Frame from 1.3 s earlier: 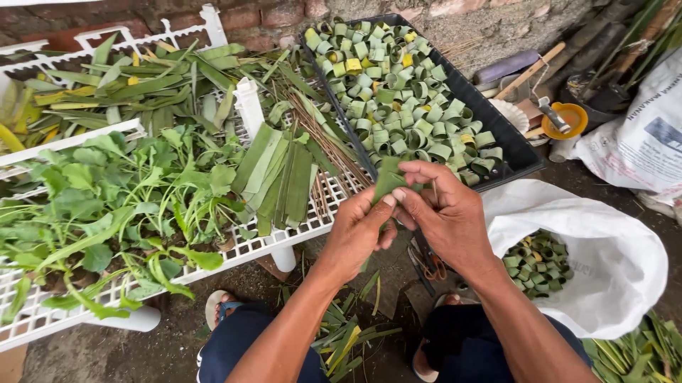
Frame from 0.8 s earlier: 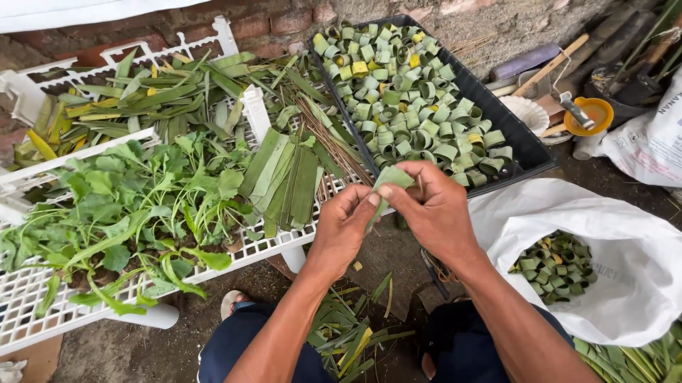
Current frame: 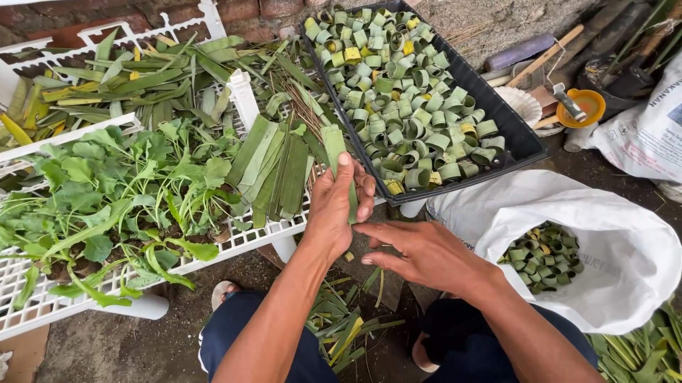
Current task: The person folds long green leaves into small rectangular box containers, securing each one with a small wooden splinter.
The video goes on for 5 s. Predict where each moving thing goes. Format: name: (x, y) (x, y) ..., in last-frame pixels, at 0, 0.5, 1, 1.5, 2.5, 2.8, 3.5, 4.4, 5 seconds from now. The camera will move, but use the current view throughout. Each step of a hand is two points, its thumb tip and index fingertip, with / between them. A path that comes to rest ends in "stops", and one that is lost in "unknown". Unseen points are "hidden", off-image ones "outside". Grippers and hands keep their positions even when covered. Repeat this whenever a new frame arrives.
green leaf strip: (339, 165) (384, 175) (406, 187) (410, 208) (399, 200) (395, 200) (380, 185) (385, 194) (388, 199)
green leaf strip: (341, 170) (377, 180) (380, 179) (372, 187) (367, 179) (354, 176) (336, 169) (398, 203) (351, 197)
thin wooden splinter: hidden hidden hidden hidden hidden hidden (395, 188) (397, 199) (398, 206)
left hand: (341, 154)/(358, 171) (380, 192)/(397, 198) (388, 195)/(401, 195) (397, 210)/(398, 212) (380, 192)/(395, 189) (393, 204)/(381, 197) (376, 188)/(373, 180) (387, 204)/(397, 192) (378, 213)/(388, 199)
right hand: (370, 257)/(351, 226) (418, 193)/(424, 153) (420, 177)/(429, 159) (424, 180)/(416, 162) (403, 197)/(404, 190) (406, 196)/(403, 191) (409, 194)/(391, 173) (405, 207)/(392, 203) (401, 213)/(393, 201)

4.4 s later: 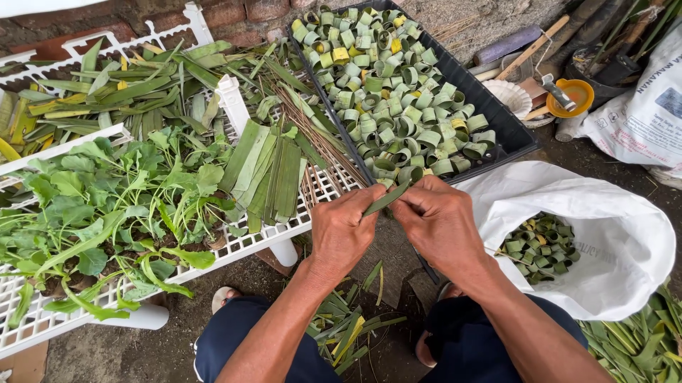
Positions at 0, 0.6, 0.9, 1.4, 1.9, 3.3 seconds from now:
green leaf strip: (374, 189) (377, 195) (379, 202) (418, 216) hidden hidden
green leaf strip: (387, 198) (341, 195) (327, 193) (365, 194) (462, 165) (391, 187)
thin wooden splinter: (385, 194) (387, 201) (399, 211) (438, 225) hidden hidden
left hand: (377, 200)/(386, 188) (368, 209)/(377, 195) (372, 209)/(366, 201) (400, 214)/(397, 209) (440, 172)/(445, 168) (389, 179)/(412, 187)
right hand: (394, 201)/(381, 198) (390, 208)/(382, 196) (414, 216)/(399, 208) (444, 224)/(433, 228) (453, 169)/(443, 166) (401, 163)/(395, 141)

